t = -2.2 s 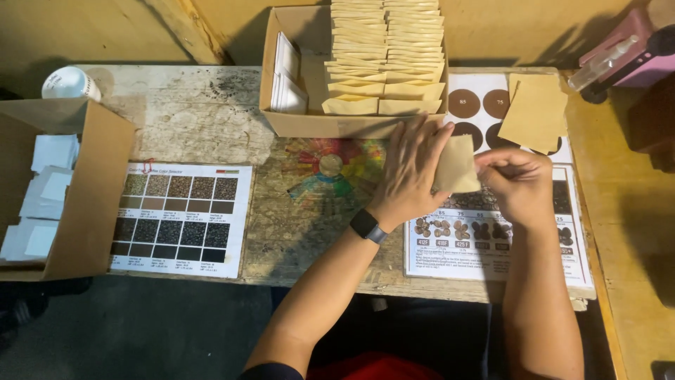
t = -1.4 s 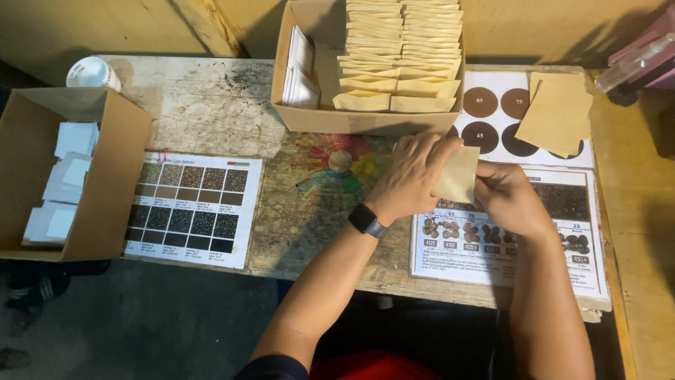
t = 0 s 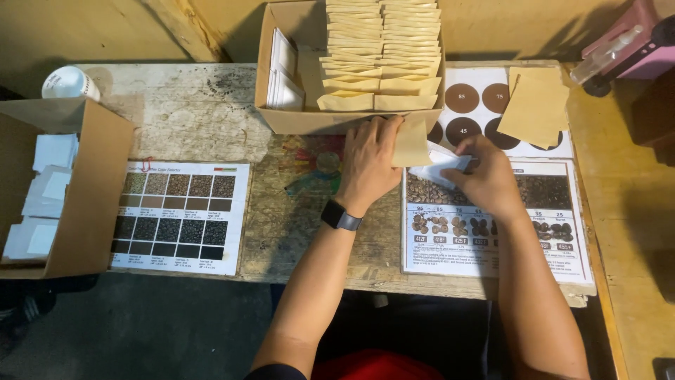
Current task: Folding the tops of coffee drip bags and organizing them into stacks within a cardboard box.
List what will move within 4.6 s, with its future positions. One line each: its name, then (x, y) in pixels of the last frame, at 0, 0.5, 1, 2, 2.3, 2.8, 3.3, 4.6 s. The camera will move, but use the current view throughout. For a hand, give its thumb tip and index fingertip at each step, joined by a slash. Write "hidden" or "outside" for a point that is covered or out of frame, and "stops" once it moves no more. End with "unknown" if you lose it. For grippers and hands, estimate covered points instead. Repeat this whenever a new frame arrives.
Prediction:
kraft paper pouch: (407, 144) (411, 153) (414, 165) (420, 177) (425, 184) (423, 182) (423, 178) (422, 174)
white coffee drip bag: (441, 166) (473, 170) (471, 179) (466, 182) (466, 189) (458, 191) (456, 189) (453, 185)
left hand: (392, 160)/(401, 121) (398, 171)/(414, 128) (391, 184)/(422, 140) (391, 198)/(434, 146) (401, 205)/(430, 159) (405, 200)/(426, 155) (407, 195)/(423, 152) (403, 192)/(422, 152)
right hand: (443, 176)/(456, 156) (465, 154)/(473, 129) (464, 161)/(468, 148) (458, 167)/(458, 156) (449, 172)/(452, 164) (444, 168)/(442, 162) (446, 162)/(449, 160) (443, 169)/(443, 152)

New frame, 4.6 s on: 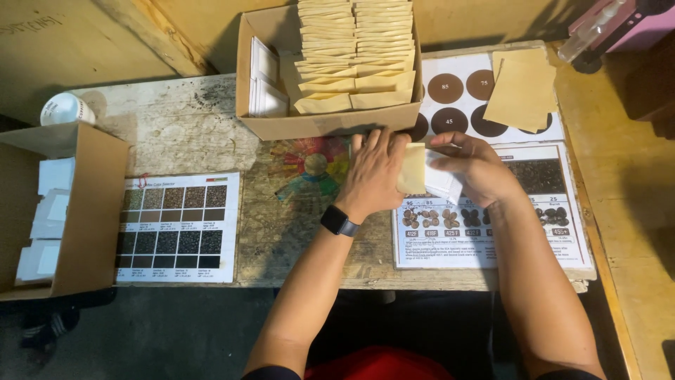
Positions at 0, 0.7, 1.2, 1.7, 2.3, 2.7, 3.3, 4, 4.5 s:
kraft paper pouch: (408, 169) (410, 178) (409, 175) (405, 139) (347, 144) (361, 145) (359, 148) (351, 145) (349, 145)
white coffee drip bag: (441, 177) (435, 177) (433, 168) (458, 147) (396, 171) (396, 188) (392, 192) (388, 189) (388, 186)
left hand: (392, 187)/(406, 147) (397, 199)/(419, 148) (398, 199)/(421, 141) (395, 151)/(355, 108) (365, 150)/(358, 98) (374, 149)/(387, 113) (375, 148)/(381, 117) (363, 145)/(376, 109) (362, 144)/(376, 110)
right hand: (429, 162)/(428, 145) (421, 158)/(432, 133) (427, 167)/(422, 155) (445, 138)/(442, 132) (402, 169)/(410, 144) (374, 225)/(379, 145) (412, 196)/(376, 163) (401, 195)/(371, 178) (404, 184)/(376, 172)

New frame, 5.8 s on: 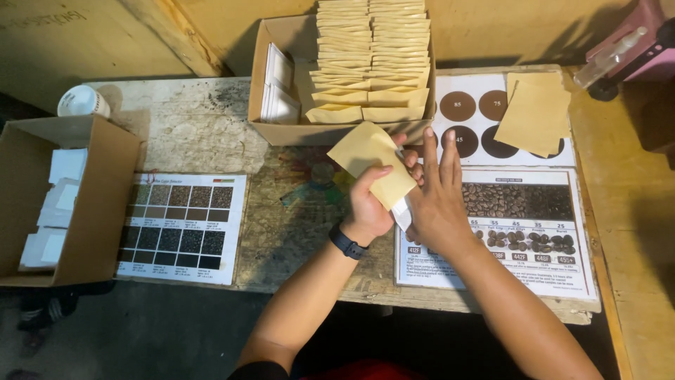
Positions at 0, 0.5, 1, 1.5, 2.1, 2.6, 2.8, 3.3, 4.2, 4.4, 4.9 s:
kraft paper pouch: (371, 164) (369, 160) (360, 159) (364, 162) (414, 129) (357, 152) (355, 152) (372, 155) (369, 152) (362, 152) (354, 148)
white coffee drip bag: (401, 211) (398, 209) (394, 207) (397, 209) (455, 177) (406, 188) (400, 190) (408, 206) (399, 209) (396, 206) (391, 191)
left hand: (387, 168)/(404, 135) (381, 155)/(396, 135) (379, 157)/(384, 131) (375, 160)/(394, 131) (420, 177)/(403, 131) (379, 160)/(386, 121) (366, 152)/(386, 120) (384, 157)/(406, 130) (378, 144)/(400, 127) (371, 143)/(394, 125) (360, 146)/(387, 122)
right hand: (417, 210)/(391, 164) (414, 196)/(393, 175) (411, 210)/(378, 192) (416, 203)/(390, 173) (447, 173)/(432, 165) (406, 183)/(417, 182) (410, 196)/(400, 175) (410, 201)/(400, 165) (409, 205)/(376, 179) (408, 200)/(376, 177) (410, 181)/(398, 175)

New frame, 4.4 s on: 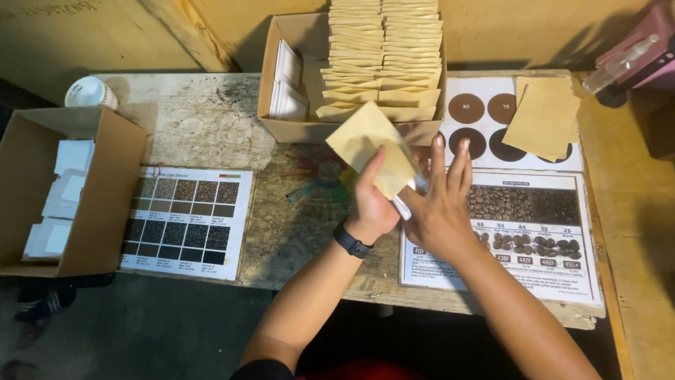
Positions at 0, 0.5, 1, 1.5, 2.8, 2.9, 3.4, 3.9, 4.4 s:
kraft paper pouch: (371, 150) (363, 145) (374, 152) (374, 153) (404, 166) (402, 168) (411, 173) (419, 173) (431, 154)
white coffee drip bag: (403, 205) (399, 189) (421, 187) (420, 189) hidden hidden hidden hidden hidden
left hand: (381, 141)/(403, 123) (370, 143)/(397, 121) (383, 156)/(408, 125) (384, 155)/(410, 124) (411, 168)/(425, 132) (397, 158)/(407, 118) (399, 164)/(420, 126) (422, 166)/(427, 136) (423, 167)/(438, 155)
right hand: (415, 199)/(385, 175) (418, 180)/(407, 174) (421, 188)/(411, 191) (417, 191)/(406, 193) (417, 194)/(420, 195) (420, 194)/(422, 197) (423, 184)/(417, 180) (424, 187)/(414, 174) (439, 183)/(427, 169)

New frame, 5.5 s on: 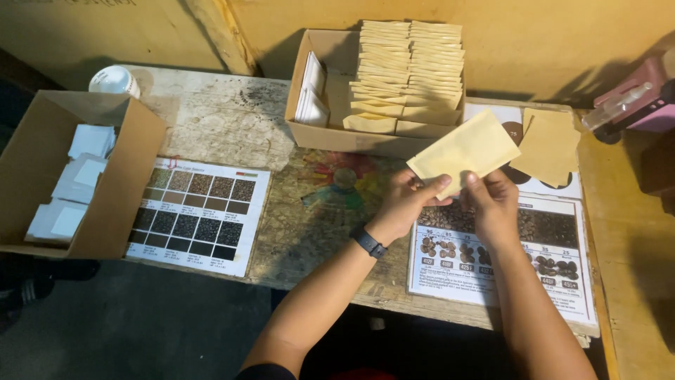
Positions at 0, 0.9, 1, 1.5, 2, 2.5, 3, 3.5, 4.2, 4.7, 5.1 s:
kraft paper pouch: (463, 154) (468, 170) (460, 177) (455, 186) (439, 180) (431, 182) (423, 186) (423, 178) (429, 194) (439, 188) (439, 197)
left hand: (453, 178)/(446, 173) (455, 187)/(447, 194) (459, 199)/(449, 198) (467, 199)/(453, 199) (448, 180)/(434, 192) (433, 177)/(422, 187) (443, 172)/(430, 168) (446, 174)/(426, 164) (440, 178)/(432, 166) (427, 175)/(427, 168) (433, 189)/(431, 183)
right hand: (469, 174)/(466, 183) (463, 181)/(458, 190) (461, 182)/(458, 191) (462, 178)/(456, 193) (432, 204)/(437, 207) (428, 207)/(431, 207) (423, 213)/(428, 214) (424, 197)/(431, 201) (445, 183)/(446, 186) (464, 171)/(460, 180) (453, 174)/(453, 183)

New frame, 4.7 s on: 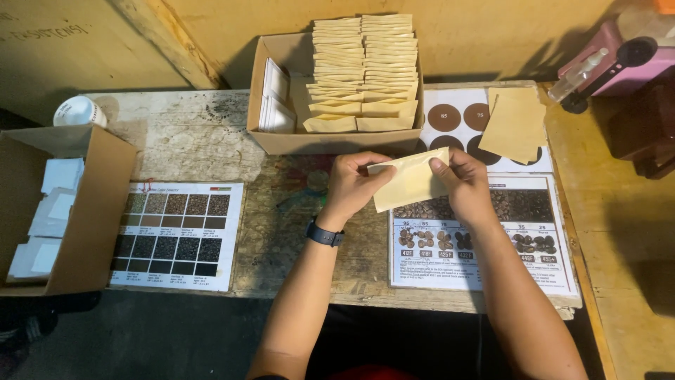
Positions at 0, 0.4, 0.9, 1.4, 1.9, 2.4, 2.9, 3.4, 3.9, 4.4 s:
kraft paper pouch: (410, 179) (409, 188) (419, 186) (416, 183) (403, 181) (429, 175) (434, 154) (423, 163) (431, 150) (419, 163)
left hand: (394, 168)/(393, 161) (402, 181)/(400, 176) (408, 179)/(399, 196) (406, 170)/(397, 194) (387, 155)/(388, 179) (403, 166)/(402, 182) (408, 160)/(406, 179) (398, 161)/(392, 187) (401, 164)/(397, 184) (413, 175)/(389, 208)
right hand: (434, 159)/(432, 169) (421, 164)/(422, 173) (422, 167)/(420, 173) (414, 165)/(409, 179) (400, 183)/(400, 194) (441, 151)/(444, 154) (415, 165)/(418, 169) (404, 181)/(408, 186) (437, 158)/(431, 160) (423, 156)/(414, 172)

